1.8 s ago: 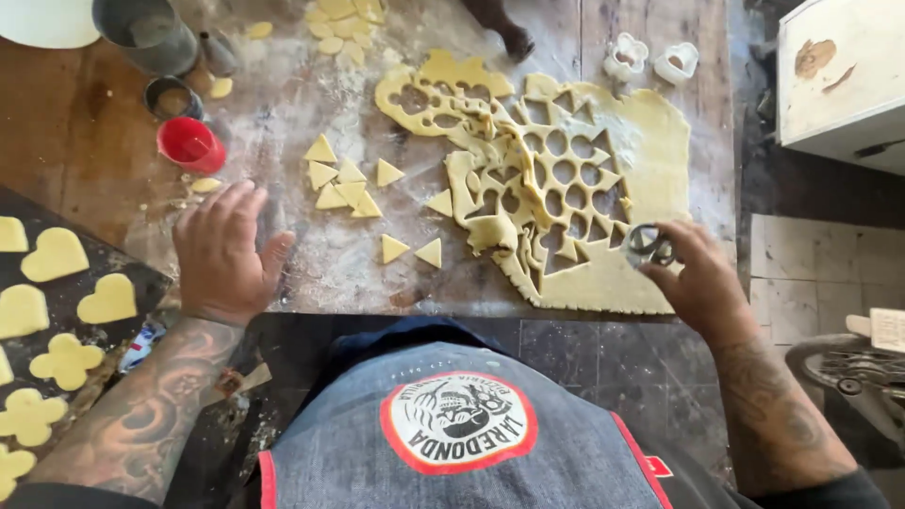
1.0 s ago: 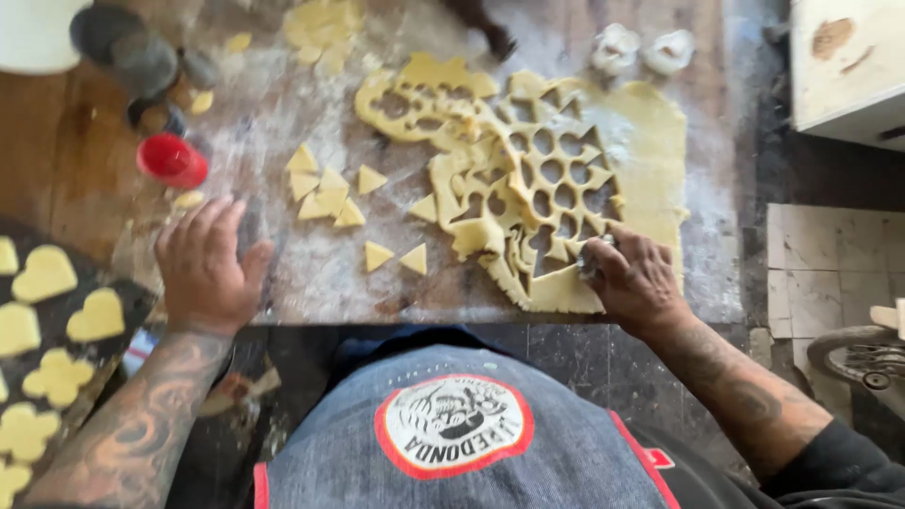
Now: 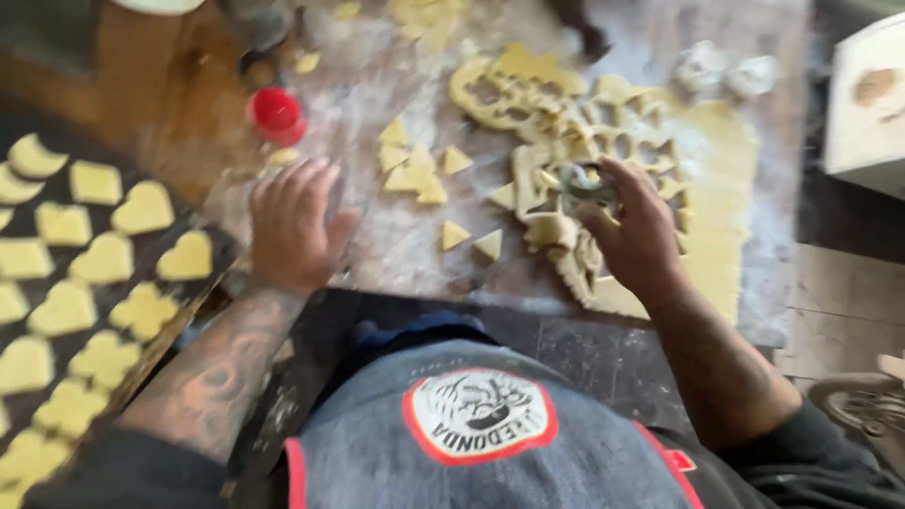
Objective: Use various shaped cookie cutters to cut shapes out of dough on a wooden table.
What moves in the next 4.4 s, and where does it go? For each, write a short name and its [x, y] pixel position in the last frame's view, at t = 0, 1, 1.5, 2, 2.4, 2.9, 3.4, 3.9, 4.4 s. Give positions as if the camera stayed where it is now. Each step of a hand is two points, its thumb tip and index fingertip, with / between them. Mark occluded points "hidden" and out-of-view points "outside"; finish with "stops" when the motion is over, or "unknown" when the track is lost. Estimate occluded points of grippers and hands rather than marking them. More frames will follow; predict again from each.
metal multi-sided cookie cutter: [587, 184] [652, 302] [666, 302] [632, 295] [607, 294] [567, 234] [695, 240] [604, 237] [692, 280]
dough triangle: [452, 235] [452, 235] [452, 235] [452, 235] [452, 235] [417, 208] [379, 180] [366, 182] [366, 182]
dough triangle: [489, 245] [489, 245] [489, 245] [489, 245] [489, 245] [453, 192] [426, 200] [398, 208] [398, 208]
dough triangle: hidden hidden hidden hidden hidden hidden hidden [571, 232] [433, 170]
left hand: [362, 208]/[338, 161] [392, 204]/[368, 161] [614, 284]/[615, 264] [421, 187]/[414, 169] [410, 211]/[402, 179] [445, 216]/[452, 204] [427, 245]/[423, 221] [578, 247]/[578, 198] [401, 197]/[386, 162]
right hand: [583, 211]/[607, 159] [645, 324]/[659, 277] [659, 335]/[679, 280] [620, 329]/[633, 265] [597, 312]/[608, 270] [544, 251]/[575, 198] [712, 227]/[709, 207] [629, 223]/[607, 202] [670, 287]/[704, 244]

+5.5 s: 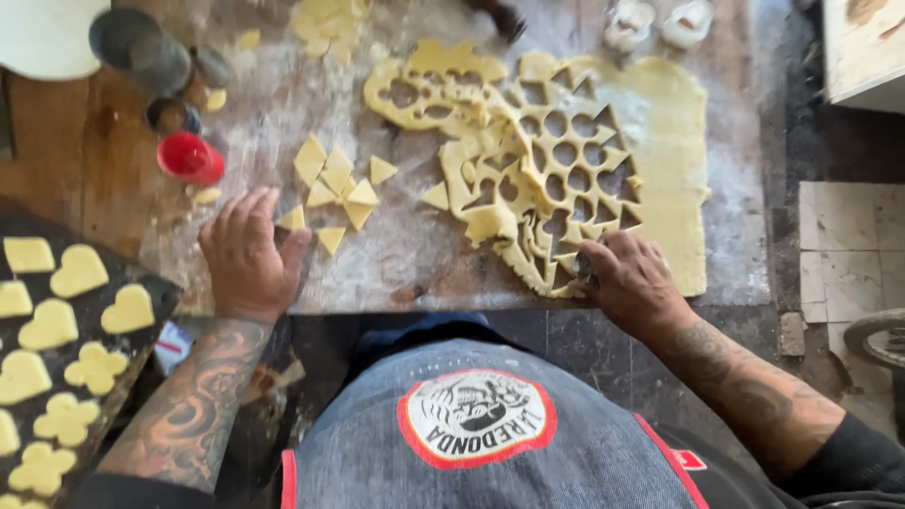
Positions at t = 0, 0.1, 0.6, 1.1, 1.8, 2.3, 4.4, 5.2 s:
metal multi-sided cookie cutter: [588, 264] [609, 244] [418, 238] [597, 206] [691, 250] [704, 247] hidden [650, 265]
dough triangle: hidden hidden [576, 270] [576, 270] [597, 273] [604, 276] outside outside
dough triangle: [291, 219] [291, 219] [291, 219] [291, 219] [291, 219] [291, 219] [291, 219] [280, 238]
dough triangle: hidden hidden hidden [405, 216] [405, 216] [405, 216] hidden [392, 267]
left hand: [309, 232]/[273, 192] [309, 230]/[273, 188] [305, 235]/[270, 195] [316, 237]/[287, 199] [570, 273]/[570, 270] [589, 287]/[582, 278] outside [290, 247]/[274, 227]
right hand: [582, 281]/[589, 236] [595, 268]/[603, 228] [426, 231]/[433, 189] [605, 204]/[613, 173] [661, 261]/[682, 220] [679, 234]/[704, 197] [407, 231]/[391, 196] [401, 264]/[398, 252]

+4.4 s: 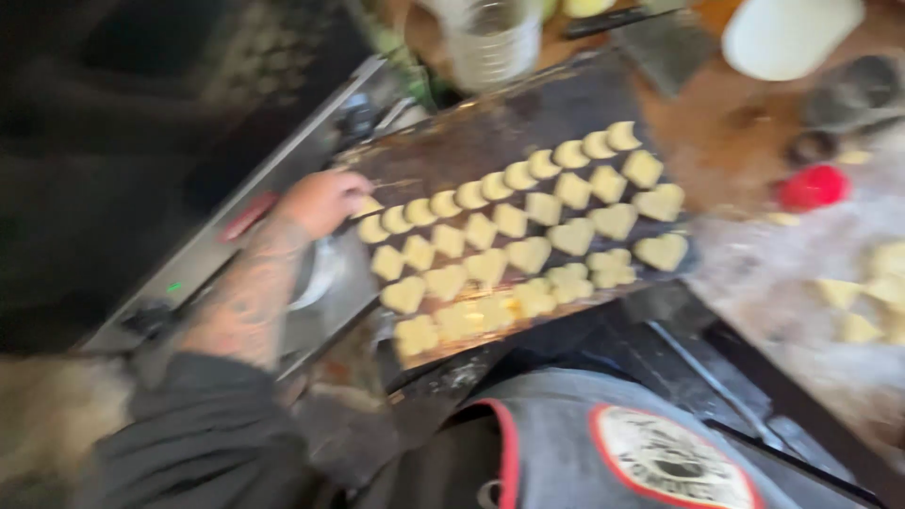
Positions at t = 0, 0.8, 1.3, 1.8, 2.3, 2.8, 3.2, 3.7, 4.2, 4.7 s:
dough triangle: [366, 206] [303, 225] stops
dough triangle: [837, 293] [755, 300] [430, 200] [341, 198] [329, 206] [316, 213] stops
dough triangle: hidden [805, 387] [701, 289] [375, 180] [369, 185] [342, 198] stops
dough triangle: [774, 264] [774, 264] hidden hidden hidden hidden [791, 264] [622, 180] [385, 169] [375, 170]
dough triangle: [862, 316] [862, 316] [862, 316] [862, 316] [862, 316] [862, 316] [842, 316] [890, 294] [465, 154] [396, 150]
left hand: [356, 209]/[364, 193] [745, 309]/[746, 287] [436, 200]/[434, 189] [349, 193]/[351, 186] [370, 185]/[371, 165] [647, 264]/[662, 232] [792, 272]/[773, 249] [617, 180]/[614, 171] [384, 173]/[392, 158] [394, 179]/[380, 153]
right hand: [854, 375]/[861, 337] [810, 391]/[810, 379] [706, 291]/[710, 277] [386, 175]/[379, 158] [411, 186]/[403, 171] [760, 363]/[761, 360] [888, 335]/[863, 298] [849, 290]/[860, 282] [474, 155]/[479, 139] [418, 148]/[405, 136]

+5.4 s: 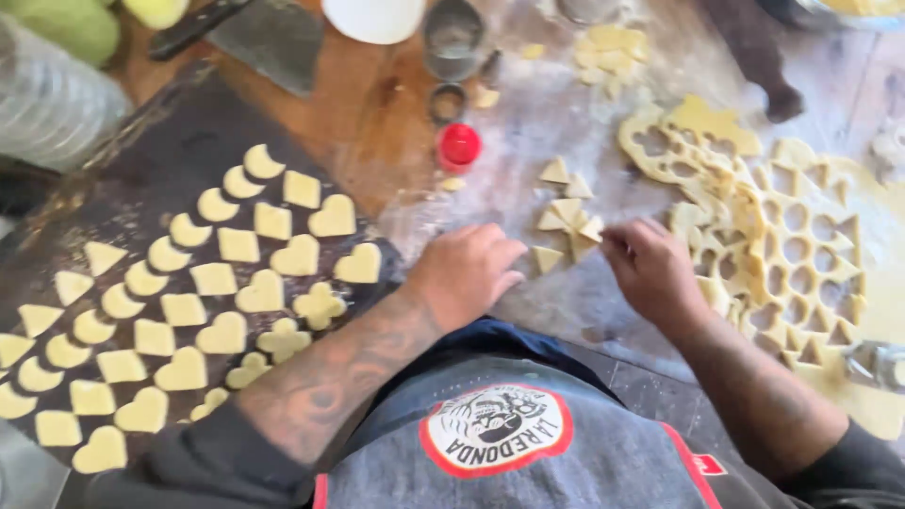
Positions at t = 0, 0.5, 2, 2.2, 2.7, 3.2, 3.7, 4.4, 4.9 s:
dough triangle: [546, 259] [508, 256] [122, 225] stops
dough triangle: [591, 229] hidden [151, 197] stops
dough triangle: [550, 221] [550, 221] [550, 221] [550, 221] [505, 236] [193, 149] [199, 159] [208, 173] [208, 173]
dough triangle: [577, 187] [577, 187] [577, 187] [577, 187] [550, 190] [427, 139] [225, 115] [233, 150] [233, 150]
dough triangle: [554, 171] [554, 171] [554, 171] [554, 171] [554, 171] [554, 171] [554, 171] [554, 171] [423, 151]
left hand: [517, 282]/[516, 256] [506, 264]/[495, 252] [335, 233]/[331, 215] [487, 252]/[485, 229] [503, 229]/[495, 222] [175, 130]/[174, 125] [184, 114]/[184, 105] [520, 222]/[530, 206] [547, 181]/[548, 176]
right hand: [599, 250]/[600, 245] [600, 247]/[600, 236] [436, 329]/[423, 314] [553, 262]/[556, 254] [547, 197]/[552, 188] [409, 144]/[420, 126] [263, 77]/[257, 76] [593, 331]/[598, 321] [604, 328]/[607, 316]

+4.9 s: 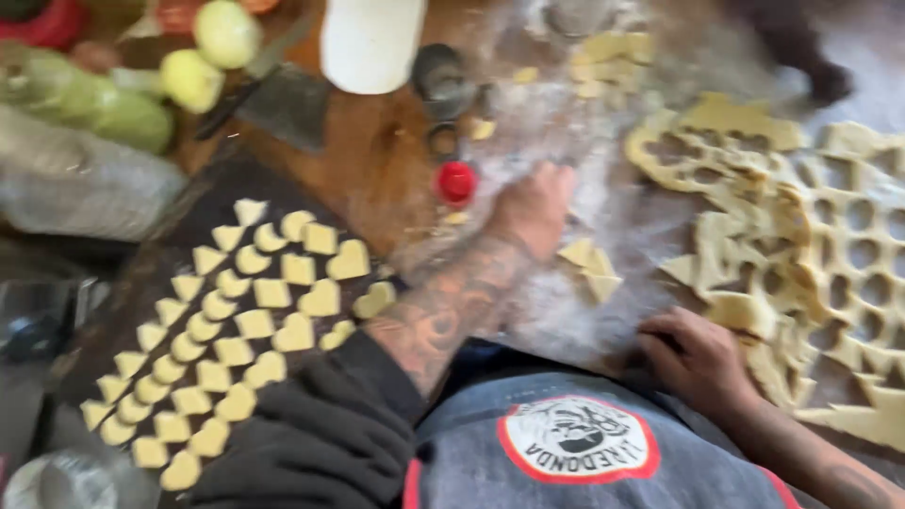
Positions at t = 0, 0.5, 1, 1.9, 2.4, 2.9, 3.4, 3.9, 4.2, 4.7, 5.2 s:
metal multi-sided cookie cutter: outside outside outside outside outside outside [830, 276] [525, 258] [561, 269] [791, 336] outside
dough triangle: [425, 183] [316, 177] [308, 174] [291, 167] [328, 177] stops
dough triangle: [577, 252] [577, 252] [577, 252] [577, 252] [621, 244] [667, 208] [700, 182] stops
dough triangle: [602, 287] [602, 287] [602, 287] [602, 287] [633, 272] [685, 237] [725, 209] stops
dough triangle: [598, 264] [598, 264] [598, 264] [598, 264] [628, 251] [685, 218] [732, 191] stops
left hand: [567, 192]/[569, 187] [305, 168]/[298, 159] [318, 185]/[316, 172] [308, 202]/[296, 202] [588, 304]/[611, 257] [686, 231]/[712, 184] [531, 299]/[525, 264] [525, 295]/[501, 241] [550, 305]/[530, 244] [606, 304]/[599, 249] [597, 302]/[582, 250]
right hand: [646, 340]/[648, 328] [684, 325]/[689, 316] [682, 332]/[686, 314] [660, 336]/[664, 320] [652, 337]/[655, 322] outside [778, 294]/[793, 254] [557, 231]/[525, 236] [584, 259]/[565, 238] [831, 338]/[795, 310] outside

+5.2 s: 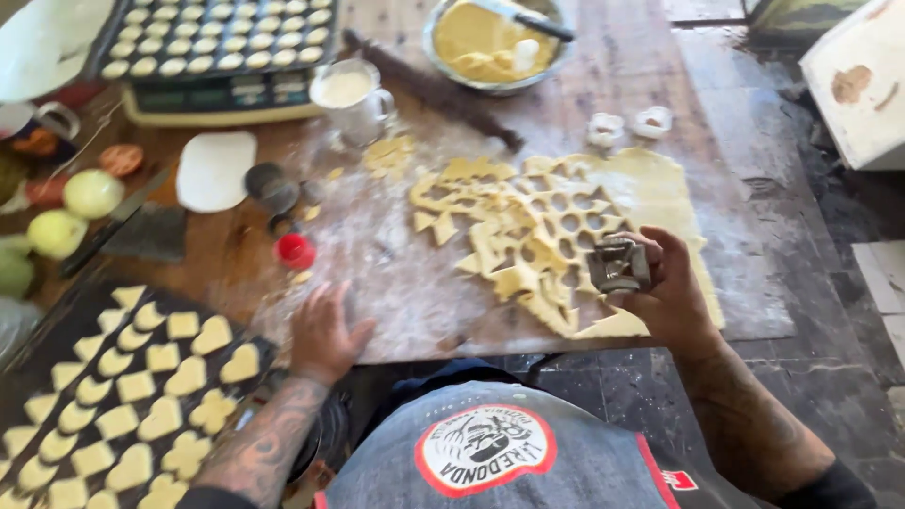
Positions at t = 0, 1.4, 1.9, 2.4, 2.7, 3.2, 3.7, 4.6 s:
metal multi-sided cookie cutter: [619, 264] [636, 259] [636, 259] [652, 242] [664, 229] [688, 204] [701, 198] [693, 207]
left hand: [376, 322]/[347, 281] [385, 291]/[345, 265] [386, 282]/[352, 263] [380, 273]/[347, 255] [380, 266]/[347, 251] [372, 287]/[343, 275] stops
right hand: [612, 300]/[642, 232] [685, 234]/[685, 212] unknown

